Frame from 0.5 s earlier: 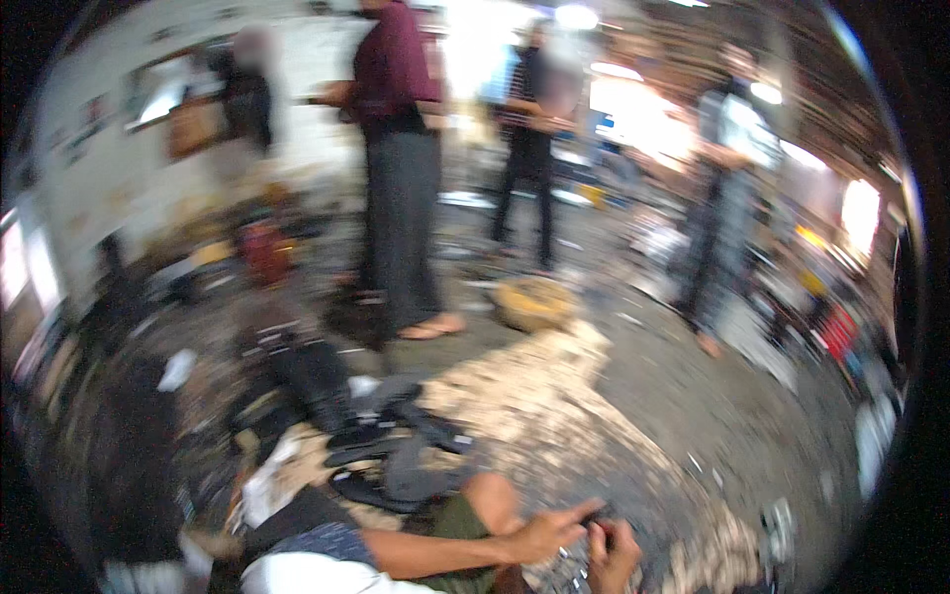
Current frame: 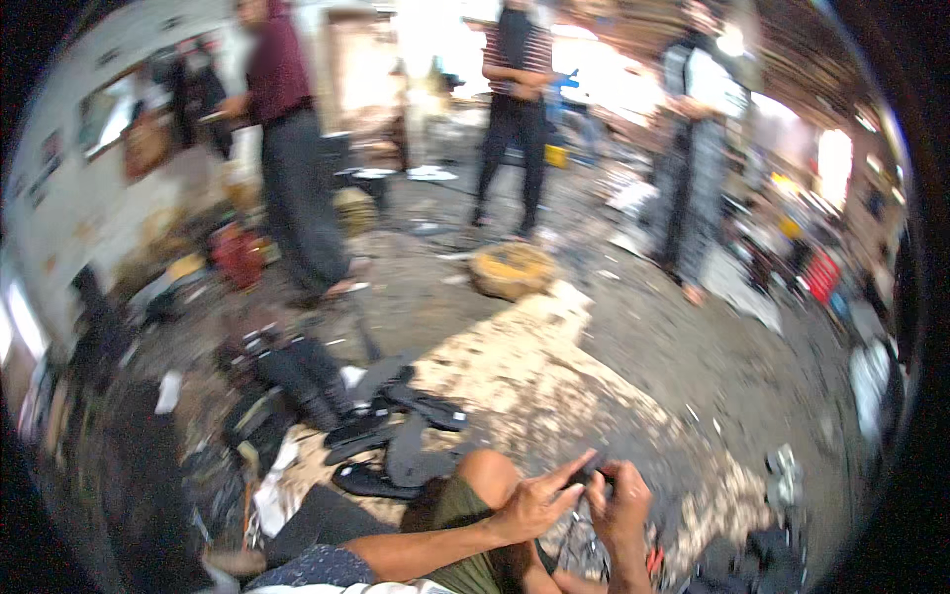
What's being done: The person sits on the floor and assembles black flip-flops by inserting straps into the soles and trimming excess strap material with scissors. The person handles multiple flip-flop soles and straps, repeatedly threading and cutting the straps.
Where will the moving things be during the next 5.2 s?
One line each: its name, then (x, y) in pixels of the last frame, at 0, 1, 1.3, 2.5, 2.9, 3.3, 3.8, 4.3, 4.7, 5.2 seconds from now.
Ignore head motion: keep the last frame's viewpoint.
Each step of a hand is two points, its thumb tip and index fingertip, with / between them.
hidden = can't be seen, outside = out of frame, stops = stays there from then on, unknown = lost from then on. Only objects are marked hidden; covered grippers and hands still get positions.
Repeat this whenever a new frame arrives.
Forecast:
black flip-flop with thin strap: (589, 472) (596, 483) (624, 500) (596, 512) (567, 476) (569, 480) (573, 476) (584, 483) (586, 483) (579, 488)
left hand: (584, 488)/(592, 449) (584, 478)/(589, 459) (575, 472)/(580, 445) (600, 471)/(609, 464) (587, 464)/(594, 455) (593, 479)/(597, 471) (593, 489)/(596, 482) (587, 494)/(589, 466) (585, 504)/(584, 476) (580, 489)/(590, 472)
right hand: (597, 478)/(606, 474) (586, 534)/(574, 524) (623, 515)/(617, 517) (596, 535)/(595, 525) (614, 493)/(631, 488) (614, 487)/(619, 487) (607, 487)/(618, 487) (606, 489)/(615, 486) (605, 490)/(610, 489) (602, 492)/(608, 494)

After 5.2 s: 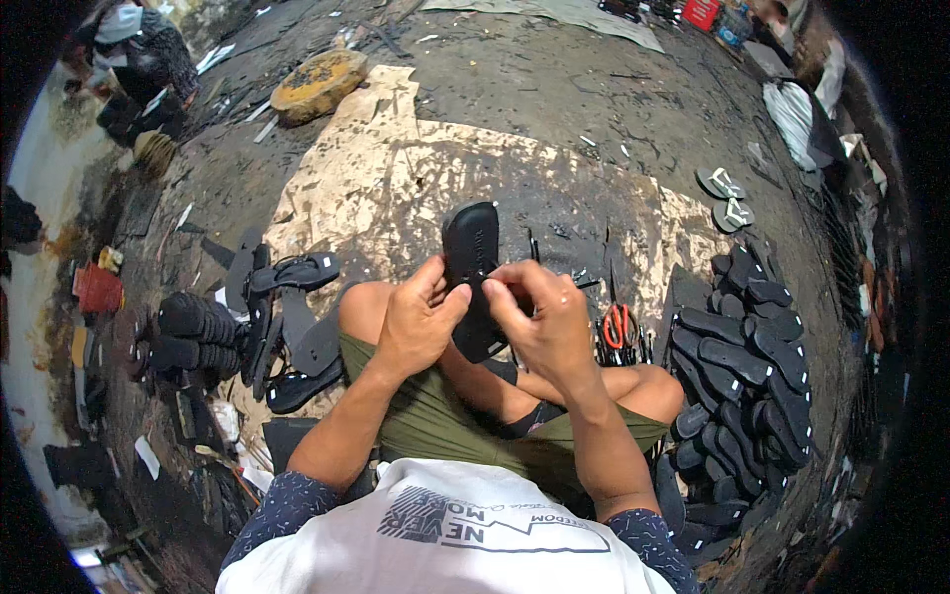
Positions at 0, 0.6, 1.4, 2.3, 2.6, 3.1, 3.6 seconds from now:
black flip-flop with thin strap: (475, 282) (483, 264) (497, 262) (469, 297) (463, 317) (242, 306) (249, 316)
left hand: (466, 290)/(469, 263) (478, 289)/(477, 253) (486, 299)/(482, 248) (420, 309)/(411, 271) (394, 318)/(381, 277) (216, 337)/(205, 325) (366, 441)/(361, 426)
right hand: (493, 285)/(503, 284) (495, 290)/(504, 283) (494, 288)/(508, 285) (535, 286)/(537, 272) (544, 289)/(545, 278) (666, 312)/(677, 309) (556, 318)/(556, 283)

